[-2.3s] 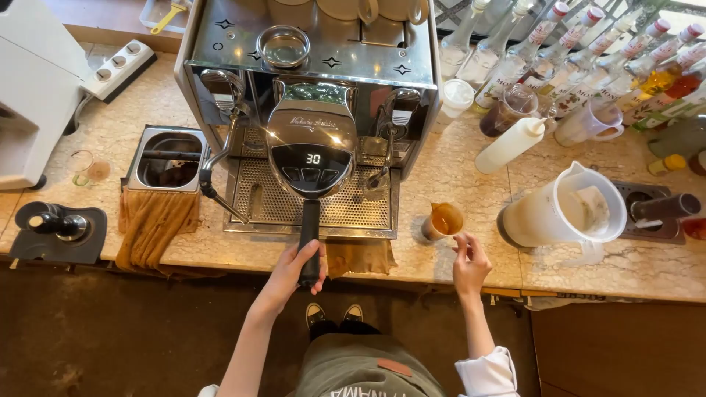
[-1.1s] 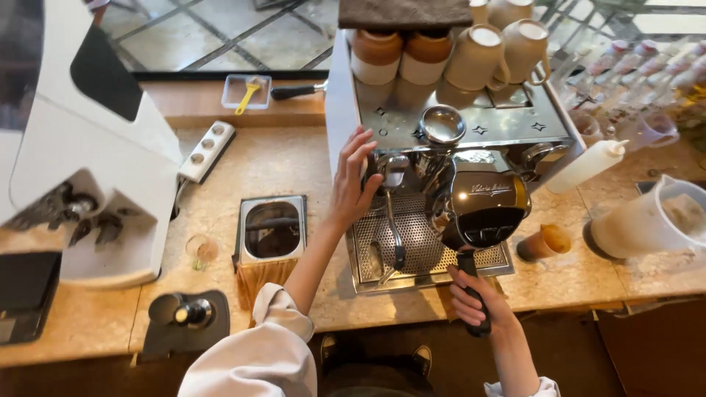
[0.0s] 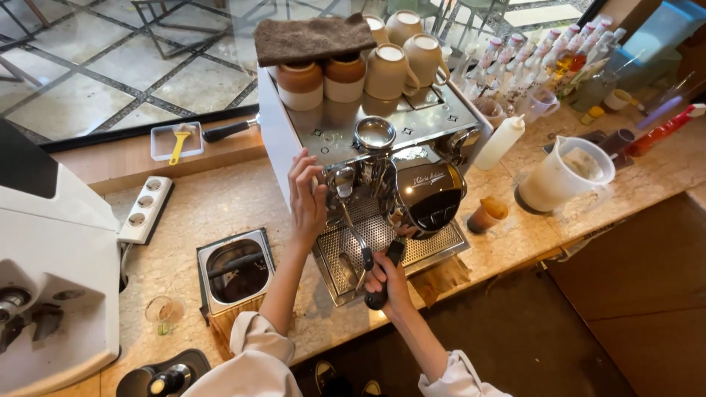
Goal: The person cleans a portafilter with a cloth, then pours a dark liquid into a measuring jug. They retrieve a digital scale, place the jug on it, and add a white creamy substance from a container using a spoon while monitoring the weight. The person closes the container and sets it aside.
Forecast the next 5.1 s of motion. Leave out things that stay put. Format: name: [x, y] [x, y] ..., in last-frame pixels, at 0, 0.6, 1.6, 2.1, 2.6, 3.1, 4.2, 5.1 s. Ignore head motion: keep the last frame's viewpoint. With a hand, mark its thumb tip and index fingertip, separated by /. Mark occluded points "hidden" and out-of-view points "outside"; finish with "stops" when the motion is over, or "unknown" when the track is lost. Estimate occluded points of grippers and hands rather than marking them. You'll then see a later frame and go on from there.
portafilter with black handle: [395, 254] [427, 351] [262, 266] [267, 272] [262, 274] [270, 283] [279, 281] [282, 288]
long orange-brown cloth: [229, 326] [229, 326] [283, 348] [283, 348] [273, 357] [267, 339] [279, 303] [271, 298]
left hand: [323, 189]/[322, 167] outside outside outside outside [251, 336]/[257, 340] [249, 303]/[253, 298] [253, 285]/[261, 268]
right hand: [373, 253]/[381, 262] [419, 378]/[436, 376] [262, 282]/[279, 276] [267, 286]/[282, 266] [258, 285]/[272, 286] [265, 287]/[274, 298] [270, 284]/[285, 294] [275, 293]/[286, 304]

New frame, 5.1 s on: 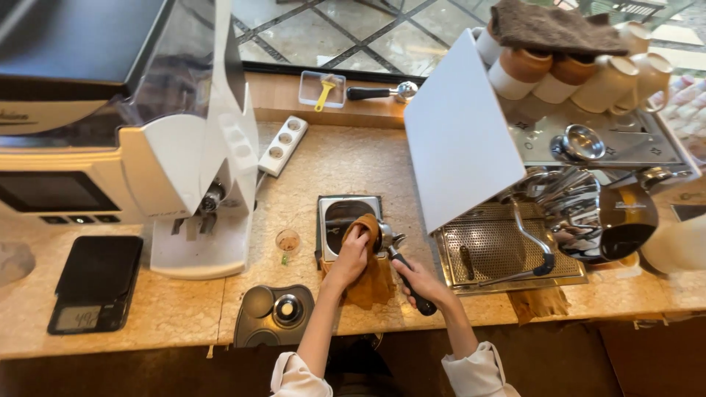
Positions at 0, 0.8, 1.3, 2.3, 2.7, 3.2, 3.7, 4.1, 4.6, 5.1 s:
portafilter with black handle: [397, 259] [404, 275] [405, 283] [402, 279] [391, 243] [378, 238] [385, 263] [392, 272] [393, 283] [393, 286]
long orange-brown cloth: [366, 262] [365, 262] [366, 263] [365, 258] [355, 258] [361, 311] [362, 290] [365, 273] [356, 261] [355, 264]
left hand: [364, 246]/[374, 233] [373, 237]/[372, 240] [401, 267]/[382, 247] [376, 241]/[370, 241] [333, 246]/[341, 237] [357, 317]/[354, 306] [355, 299]/[355, 285] [364, 273]/[369, 258] [372, 270]/[375, 252] [373, 279]/[378, 264]
right hand: [392, 261]/[394, 274] [398, 284]/[398, 288] [395, 286]/[392, 291] [396, 287]/[400, 299] [385, 255]/[396, 251] [375, 247]/[388, 233] [385, 264]/[384, 279] [390, 276]/[383, 274] [385, 279]/[384, 293] [392, 295]/[386, 300]

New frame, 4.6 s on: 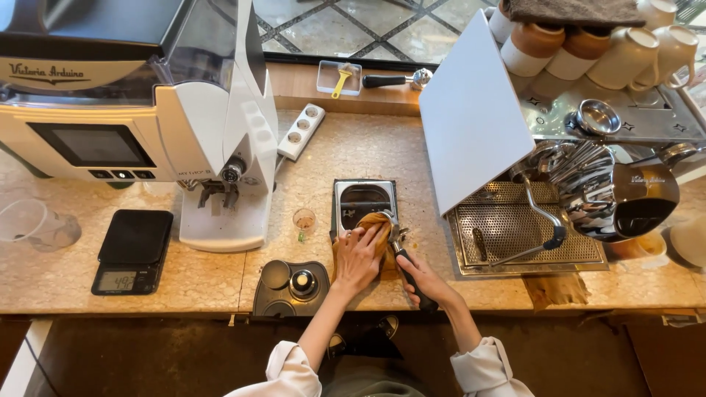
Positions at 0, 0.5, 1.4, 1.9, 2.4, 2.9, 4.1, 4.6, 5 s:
portafilter with black handle: [403, 257] [403, 262] [456, 320] [500, 352] [545, 350] [553, 279] [530, 252] [548, 258] [555, 250]
long orange-brown cloth: [370, 243] [368, 245] [368, 276] [369, 301] [344, 267] stops
left hand: [384, 247]/[387, 230] [384, 254]/[390, 240] [410, 334]/[404, 331] [411, 378]/[399, 343] [498, 358]/[491, 380] [458, 207]/[458, 177] [526, 148]/[512, 113] [522, 146]/[512, 115] [530, 135]/[522, 115]
right hand: [395, 253]/[394, 266] [402, 270]/[396, 276] [463, 331]/[452, 340] [519, 380]/[514, 363] [556, 366]/[554, 374] [546, 275]/[556, 293] [532, 231]/[537, 247] [544, 240]/[552, 255] [541, 258]/[558, 273]

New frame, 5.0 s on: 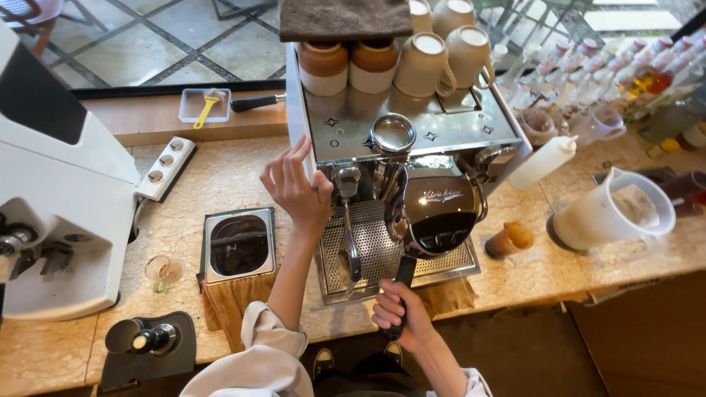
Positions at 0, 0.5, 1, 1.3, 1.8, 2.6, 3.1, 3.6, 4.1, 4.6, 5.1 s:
portafilter with black handle: [407, 270] [428, 273] [428, 273] [427, 269] [433, 274] stops
small clear measuring cup: [510, 240] [510, 240] [510, 240] [510, 240] [510, 240] [510, 240] [510, 240] [510, 240] [542, 225] outside outside
left hand: [314, 168]/[311, 146] [312, 168]/[310, 142] [305, 167]/[308, 140] [304, 153]/[309, 143] [297, 160]/[304, 145] [307, 160]/[300, 133] [254, 345]/[231, 357] [256, 388]/[237, 393] [296, 381]/[297, 379] [319, 358]/[317, 363] [314, 358]/[314, 367]
right hand: [381, 285]/[397, 300] [402, 298]/[432, 304] [407, 298]/[424, 307] [407, 291]/[426, 303] [411, 308]/[435, 307] [436, 310]/[420, 320] [505, 333]/[497, 337] [524, 250]/[535, 238] [563, 237]/[561, 241] outside outside

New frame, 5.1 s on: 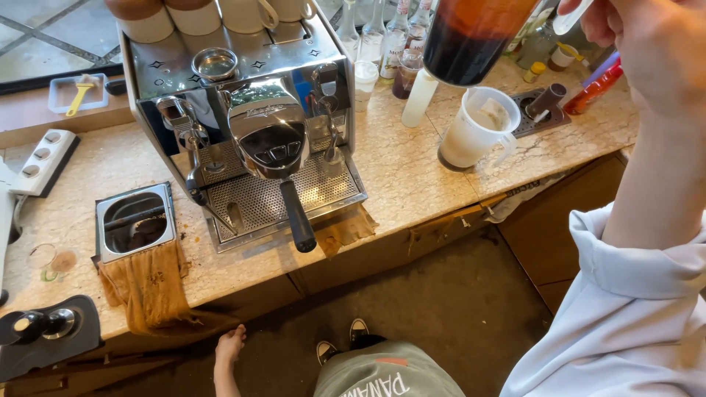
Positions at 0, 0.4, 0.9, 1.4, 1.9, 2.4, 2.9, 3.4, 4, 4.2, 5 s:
small clear measuring cup: [477, 33] [452, 39] [563, 37] [551, 93] [512, 95] [518, 82] [500, 99] [497, 92] [461, 100] [406, 136] [401, 130]
left hand: [241, 322]/[246, 331] [238, 332]/[245, 339] [294, 323]/[299, 336] [379, 278]/[379, 291] [402, 249]/[403, 261] [398, 239]/[399, 254] [395, 239]/[396, 255] [390, 243]/[393, 259] [388, 248]/[393, 264] [386, 251]/[391, 266] [418, 232]/[409, 238]
right hand: outside/[571, 14] outside/[551, 18] [643, 6]/[624, 24] [570, 89]/[566, 88] [526, 97]/[519, 94] [524, 103]/[506, 106] [514, 112]/[494, 117] [509, 100]/[495, 105] [476, 102]/[478, 102] [414, 146]/[417, 149] [457, 173]/[464, 185]

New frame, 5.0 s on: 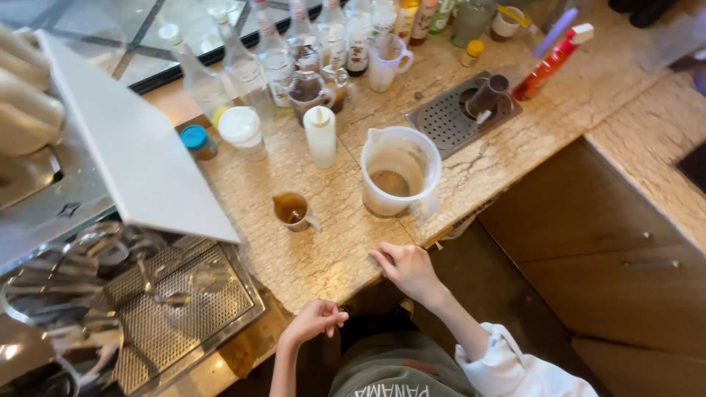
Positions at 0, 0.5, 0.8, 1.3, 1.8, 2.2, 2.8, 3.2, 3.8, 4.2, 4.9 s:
left hand: [348, 315]/[338, 326] [502, 272]/[497, 275] [610, 303]/[622, 307] outside outside outside outside outside outside outside outside
right hand: [372, 254]/[385, 265] [584, 320]/[584, 324] outside outside outside outside outside outside outside outside outside

